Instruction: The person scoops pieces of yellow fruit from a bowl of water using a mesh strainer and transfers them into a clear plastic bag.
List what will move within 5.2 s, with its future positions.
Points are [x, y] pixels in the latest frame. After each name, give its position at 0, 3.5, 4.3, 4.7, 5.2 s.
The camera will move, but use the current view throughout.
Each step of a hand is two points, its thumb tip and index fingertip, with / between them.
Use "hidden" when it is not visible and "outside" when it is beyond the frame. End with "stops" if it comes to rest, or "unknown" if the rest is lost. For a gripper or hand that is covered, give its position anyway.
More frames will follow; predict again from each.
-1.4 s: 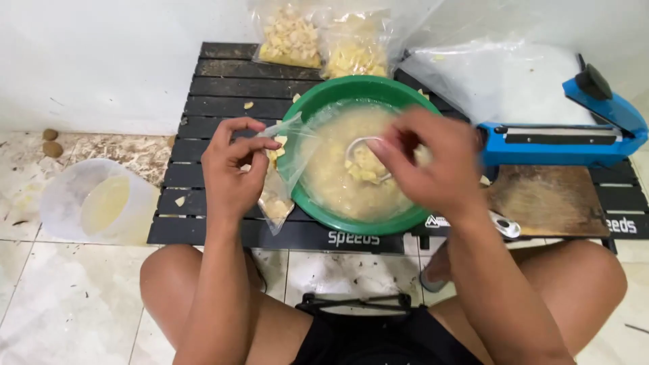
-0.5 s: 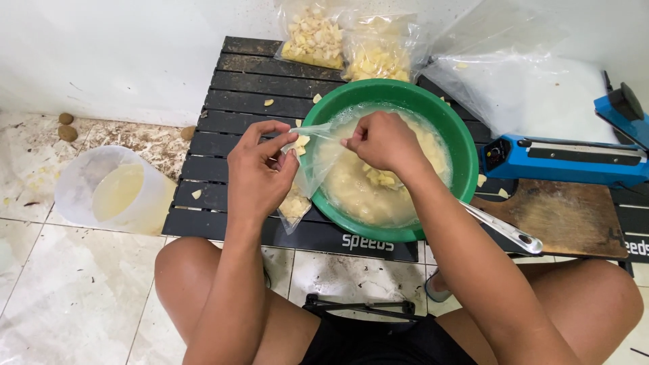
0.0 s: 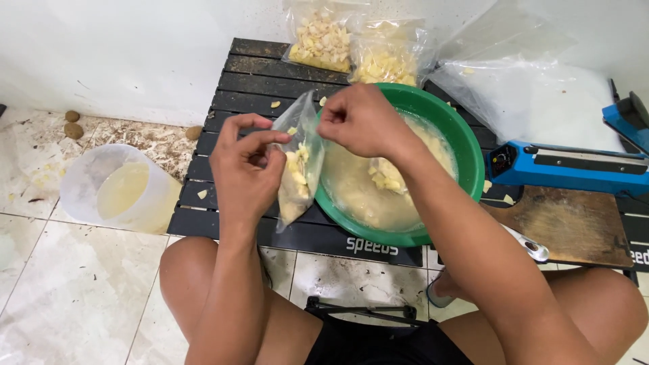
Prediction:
metal mesh strainer: [401, 186] [426, 176] [416, 174] [404, 185] [422, 178]
left hand: [273, 148]/[287, 135] outside [149, 127]/[168, 146] [176, 137]/[192, 144] [153, 156]/[167, 161]
right hand: [322, 127]/[330, 131] [499, 225]/[487, 212] [482, 220]/[469, 201] [481, 226]/[465, 209] [484, 225]/[473, 206]

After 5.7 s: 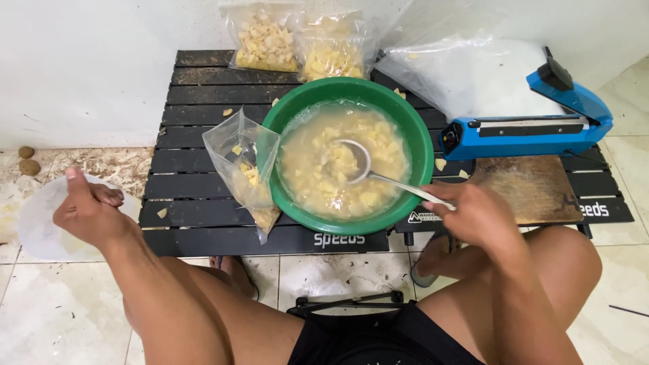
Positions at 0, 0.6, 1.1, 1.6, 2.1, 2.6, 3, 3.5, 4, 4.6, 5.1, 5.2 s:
metal mesh strainer: [368, 173] [375, 173] [367, 171] [374, 166] [352, 185] [363, 184] [364, 173] [373, 147] [395, 136] [375, 170] [350, 198] [356, 197]
left hand: [73, 177]/[103, 211] [73, 179]/[97, 155] [50, 201]/[39, 167] [42, 184]/[43, 166] [48, 179]/[88, 178] [41, 185]/[86, 187] [54, 180]/[98, 184] [60, 177]/[100, 182] [68, 174]/[111, 179] [80, 170]/[121, 174] stops
right hand: [431, 203]/[423, 188] [435, 202]/[427, 188] [422, 206]/[423, 181] [424, 205]/[422, 191] [406, 220]/[407, 197] [410, 220]/[408, 192] [410, 215]/[409, 189] [434, 201]/[422, 186] [442, 190]/[432, 178] [433, 206]/[426, 200] [419, 222]/[413, 220] [419, 219]/[417, 218]

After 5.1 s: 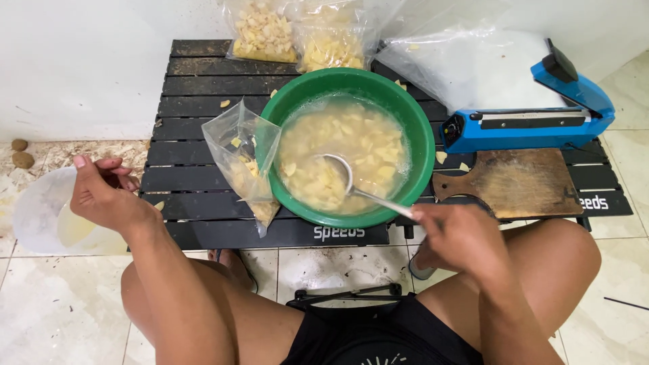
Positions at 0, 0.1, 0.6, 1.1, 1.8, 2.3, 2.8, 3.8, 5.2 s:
metal mesh strainer: [351, 190] [356, 189] [353, 181] [366, 169] [362, 169] [367, 161] [364, 175] [361, 174] [367, 164]
left hand: [78, 161]/[120, 165] [77, 162]/[121, 165] [80, 161]/[121, 165] [85, 160]/[127, 164] [90, 157]/[130, 163] [93, 156]/[132, 161] [97, 155]/[136, 161] [98, 154]/[137, 161] [106, 153]/[141, 159]
right hand: [420, 213]/[414, 211] [421, 211]/[418, 210] [417, 208]/[423, 205] [418, 204]/[424, 200] [421, 201]/[429, 199] [414, 200]/[423, 197] [418, 200]/[423, 201] [419, 203]/[430, 220] [421, 206]/[417, 213]

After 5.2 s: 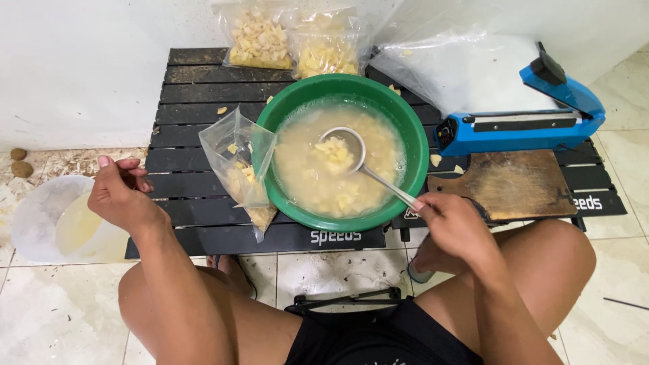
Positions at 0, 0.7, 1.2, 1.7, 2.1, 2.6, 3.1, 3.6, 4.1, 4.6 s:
metal mesh strainer: [361, 166] [365, 162] [366, 153] [355, 159] [359, 157] [365, 159] [365, 165] [363, 168] [358, 167] [362, 161]
right hand: [415, 206]/[411, 214] [410, 193]/[428, 218] [413, 188]/[425, 190] [403, 189]/[413, 185] [408, 187]/[418, 187] [418, 195]/[427, 199] [417, 197]/[424, 197] [411, 199]/[420, 203] stops

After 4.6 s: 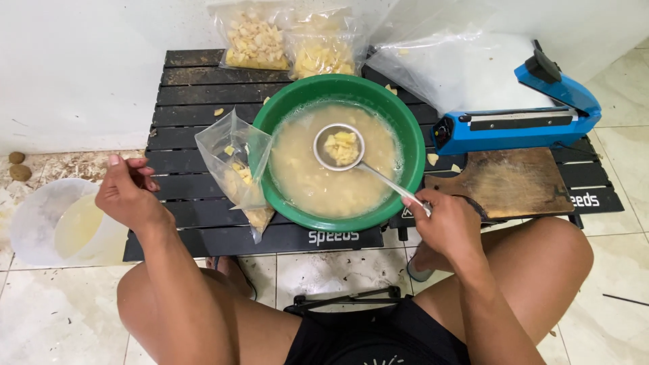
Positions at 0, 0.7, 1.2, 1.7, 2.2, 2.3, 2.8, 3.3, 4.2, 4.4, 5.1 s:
metal mesh strainer: [360, 163] [358, 171] [353, 174] [355, 172] [359, 167] [357, 166] [365, 175] [360, 175] [368, 166] [373, 164] [347, 173]
left hand: [116, 159]/[147, 165] [118, 158]/[150, 164] [118, 159]/[151, 165] [122, 157]/[154, 164] [125, 157]/[156, 164] [124, 157]/[154, 164] [126, 156]/[156, 164] [132, 156]/[160, 164] stops
right hand: [408, 200]/[418, 203] [405, 202]/[414, 207] [406, 203]/[415, 208] [407, 201]/[417, 207] [408, 203]/[416, 208] [406, 209]/[411, 218] [400, 236]/[390, 233] [401, 224]/[384, 231] [401, 215]/[392, 210] [407, 210]/[403, 194] [394, 211]/[389, 198]

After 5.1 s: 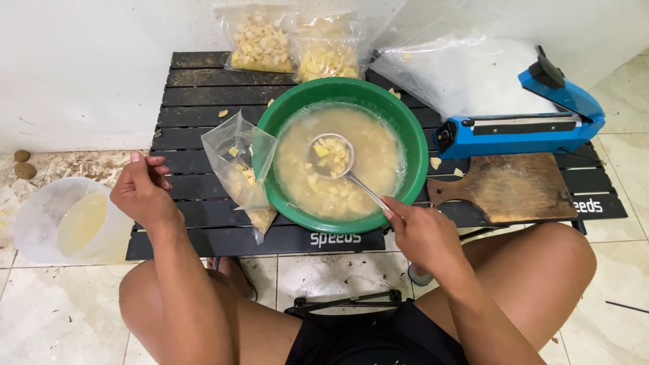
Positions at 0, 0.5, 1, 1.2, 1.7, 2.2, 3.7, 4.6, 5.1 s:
metal mesh strainer: [348, 173] [353, 169] [352, 178] [348, 179] [356, 160] [343, 172] [351, 157] [350, 149] [353, 150]
right hand: [395, 212]/[390, 199] [403, 208]/[400, 197] [401, 228]/[399, 232] [391, 240]/[387, 244] [392, 229]/[378, 227] [385, 227]/[373, 232] [389, 217]/[377, 217] [385, 218]/[372, 217] [390, 215]/[376, 212]

